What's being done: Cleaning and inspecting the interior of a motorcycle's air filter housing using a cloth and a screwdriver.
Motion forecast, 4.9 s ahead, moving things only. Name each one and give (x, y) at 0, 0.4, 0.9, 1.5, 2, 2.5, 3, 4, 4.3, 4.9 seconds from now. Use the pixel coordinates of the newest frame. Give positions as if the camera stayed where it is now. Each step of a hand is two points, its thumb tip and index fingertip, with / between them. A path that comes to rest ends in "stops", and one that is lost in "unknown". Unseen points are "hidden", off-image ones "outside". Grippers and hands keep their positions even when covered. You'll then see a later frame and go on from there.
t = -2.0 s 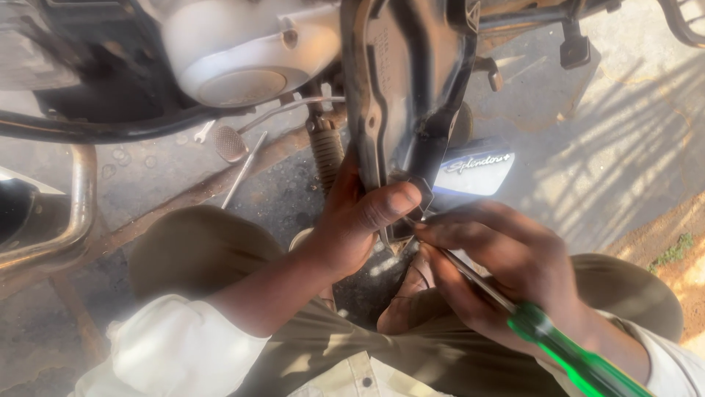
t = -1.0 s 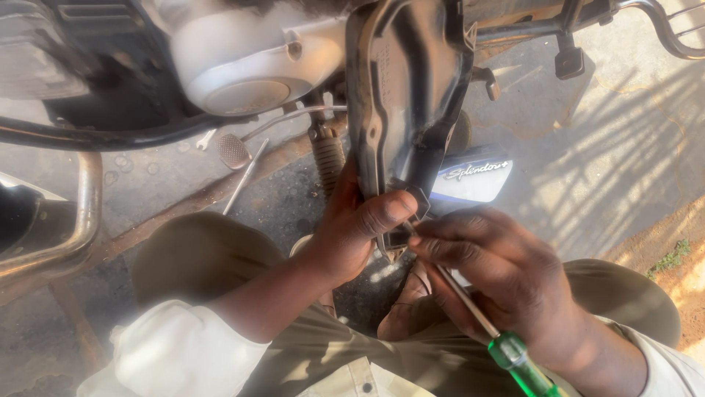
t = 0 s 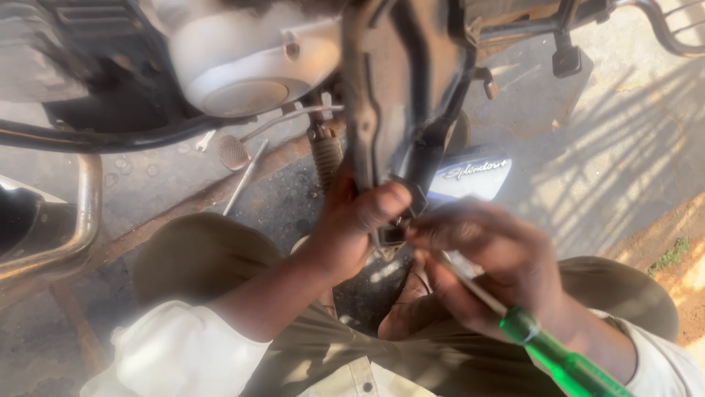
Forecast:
black plastic air filter cover: (403, 110) (404, 117) (429, 119) (425, 116) (430, 115) (426, 120) (424, 127) (443, 158) (455, 172) (460, 155)
green-handled screwdriver: (508, 314) (509, 313) (537, 262) (537, 269) (544, 261) (636, 236) (664, 237) (669, 241) (690, 246) outside
left hand: (397, 193)/(399, 123) (349, 158)/(392, 166) (387, 206)/(406, 136) (408, 207)/(400, 135) (410, 225)/(408, 137) (381, 237)/(412, 125) (359, 230)/(396, 142) (390, 207)/(410, 166) (401, 221)/(422, 168) (417, 255)/(418, 162)
right hand: (425, 261)/(425, 251) (442, 255)/(456, 229) (478, 193)/(476, 180) (460, 203)/(459, 186) (462, 196)/(464, 178) (509, 189)/(508, 179) (558, 168)/(559, 162) (558, 152)/(565, 135) (568, 148)/(579, 133) (704, 148)/(672, 139)

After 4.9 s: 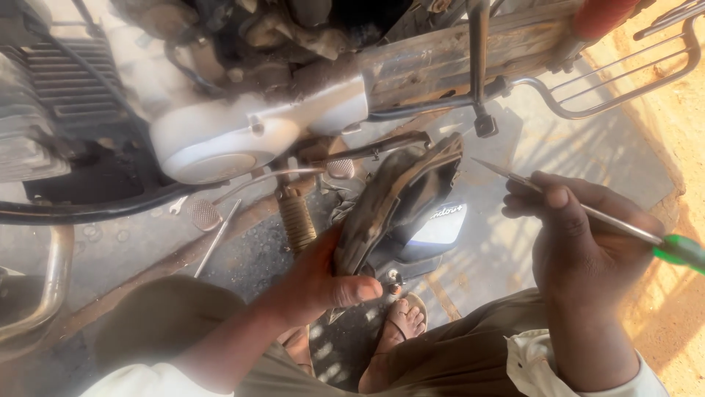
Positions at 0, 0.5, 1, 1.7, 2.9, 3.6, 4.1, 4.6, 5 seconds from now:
black plastic air filter cover: (399, 207) (397, 215) (397, 223) (390, 206) (365, 192) (330, 175) (322, 175) stops
green-handled screwdriver: (644, 237) (612, 247) (609, 286) (509, 351) (456, 376) (436, 375) (473, 346) (479, 355) (494, 345)
left hand: (368, 293)/(371, 216) (389, 294)/(382, 222) (386, 284)/(384, 237) (365, 250)/(377, 210) (318, 213)/(371, 208) (275, 199)/(333, 178) (277, 198)/(325, 173) (282, 197)/(334, 176) (288, 200)/(340, 178)
right hand: (551, 189)/(537, 184) (520, 192)/(509, 189) (500, 220)/(490, 206) (417, 289)/(423, 286) (369, 327)/(368, 296) (369, 337)/(356, 306) (375, 302)/(380, 297) (376, 308)/(385, 304) (387, 304)/(395, 299)

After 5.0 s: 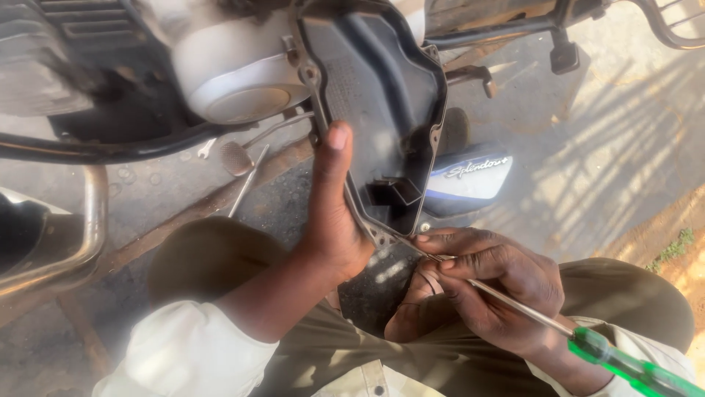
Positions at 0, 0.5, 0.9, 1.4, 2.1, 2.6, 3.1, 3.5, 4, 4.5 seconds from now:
black plastic air filter cover: (380, 116) (389, 118) (376, 128) (380, 129) (382, 120) (385, 120) (408, 129) (440, 136) (444, 142) (443, 149)
green-handled screwdriver: (572, 335) (598, 344) (588, 346) (577, 338) (608, 324) (598, 368) (563, 383) (570, 384) (617, 297) (587, 329)
left hand: (340, 137)/(396, 117) (352, 144)/(413, 140) (342, 150)/(404, 130) (339, 150)/(403, 147) (353, 156)/(411, 140) (373, 189)/(411, 198) (369, 183)/(407, 178) (401, 169)/(434, 165) (401, 158)/(432, 173) (408, 178)/(431, 188)
right hand: (438, 269)/(450, 265) (444, 265)/(467, 262) (448, 273)/(467, 269) (440, 268)/(457, 263) (451, 271)/(470, 264) (425, 274)/(454, 269) (419, 277)/(452, 281) (421, 278)/(449, 279) (449, 218)/(456, 198) (455, 228)/(459, 204)

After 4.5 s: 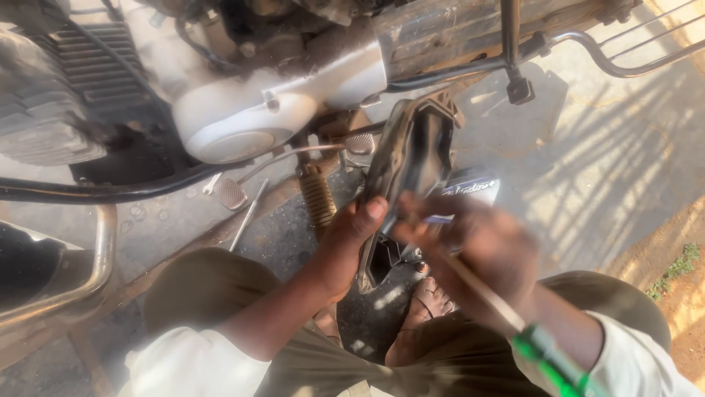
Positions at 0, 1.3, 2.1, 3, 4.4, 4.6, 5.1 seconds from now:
black plastic air filter cover: (408, 176) (406, 198) stops
green-handled screwdriver: (522, 329) (559, 280) (586, 270) (588, 287) (594, 259) (579, 279) (572, 286)
left hand: (374, 205)/(406, 211) (390, 229)/(411, 213) (394, 238)/(416, 214) (403, 242)/(414, 214) (400, 227)/(410, 218) (397, 228)/(411, 222) (393, 222)/(416, 226)
right hand: (406, 246)/(410, 225) (431, 199)/(442, 198) (450, 187)/(474, 190) (453, 185)/(474, 198) (441, 195)/(461, 200) (445, 202)/(463, 205) (444, 206)/(461, 211)

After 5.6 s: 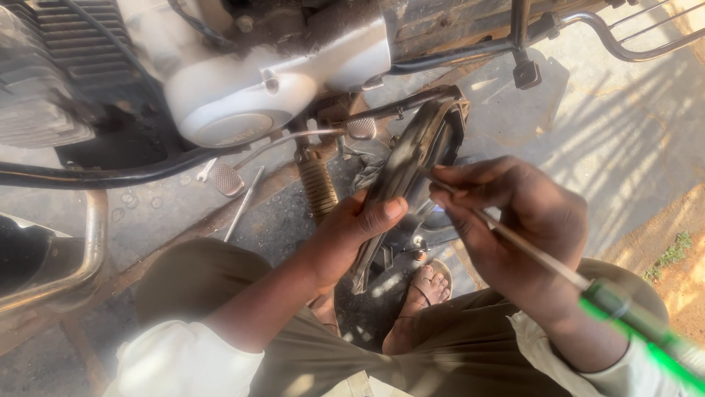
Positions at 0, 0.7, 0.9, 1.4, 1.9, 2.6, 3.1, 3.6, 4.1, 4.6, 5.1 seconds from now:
black plastic air filter cover: (408, 182) (407, 182) (403, 178) (406, 169) (387, 158) (348, 140) (334, 146) (319, 133) (331, 143) (342, 143) (346, 149)
green-handled screwdriver: (586, 287) (539, 320) (526, 328) (528, 312) (500, 348) (468, 350) (441, 372) (465, 349) (519, 297) (540, 238) (565, 222)
left hand: (396, 208)/(410, 202) (399, 207)/(410, 199) (395, 201)/(413, 205) (375, 186)/(410, 197) (351, 164)/(400, 182) (303, 146)/(363, 150) (285, 155)/(349, 141) (263, 152)/(340, 134) (249, 138)/(330, 123) (265, 138)/(350, 119) (267, 138)/(350, 122)
right hand: (439, 200)/(462, 201) (433, 206)/(452, 214) (421, 217)/(435, 216) (401, 237)/(423, 239) (380, 278)/(387, 261) (357, 286)/(356, 263) (349, 272)/(363, 278) (348, 264)/(370, 268) (399, 257)/(398, 253) (423, 232)/(425, 237) (442, 203)/(447, 208)

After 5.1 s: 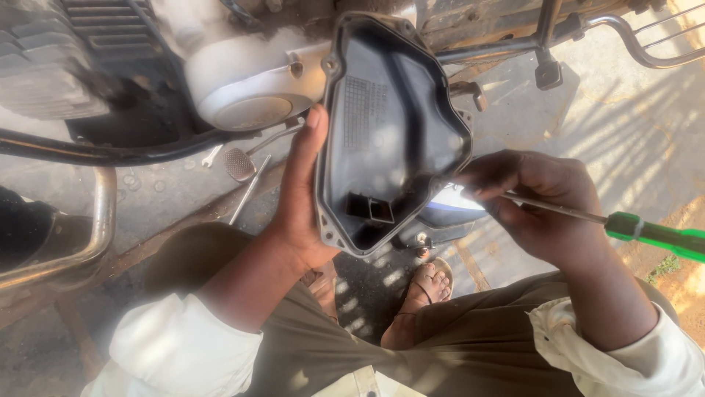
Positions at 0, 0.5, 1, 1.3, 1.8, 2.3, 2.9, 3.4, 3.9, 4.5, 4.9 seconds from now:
black plastic air filter cover: (388, 135) (403, 132) (400, 136) (404, 133) (401, 133) (389, 126) (396, 122) (406, 130) (414, 139) (436, 171) (425, 166)
green-handled screwdriver: (606, 222) (610, 225) (580, 255) (582, 235) (580, 227) (611, 211) (640, 179) (675, 211) (683, 193) (659, 202) (648, 190)
left hand: (316, 116)/(388, 109) (325, 114)/(392, 111) (338, 112)/(393, 111) (339, 113)/(399, 109) (334, 117)/(395, 110) (308, 111)/(378, 102) (305, 113)/(393, 107) (301, 118)/(378, 115) (322, 147)/(413, 123) (370, 186)/(428, 174) (362, 189)/(415, 174)
right hand: (474, 197)/(481, 202) (474, 198)/(478, 196) (457, 226)/(455, 219) (455, 229)/(462, 220) (457, 203)/(467, 205) (494, 168)/(495, 169) (508, 150)/(522, 157) (525, 154)/(543, 140) (531, 149)/(547, 149) (529, 139)/(548, 151) (523, 141)/(542, 150)

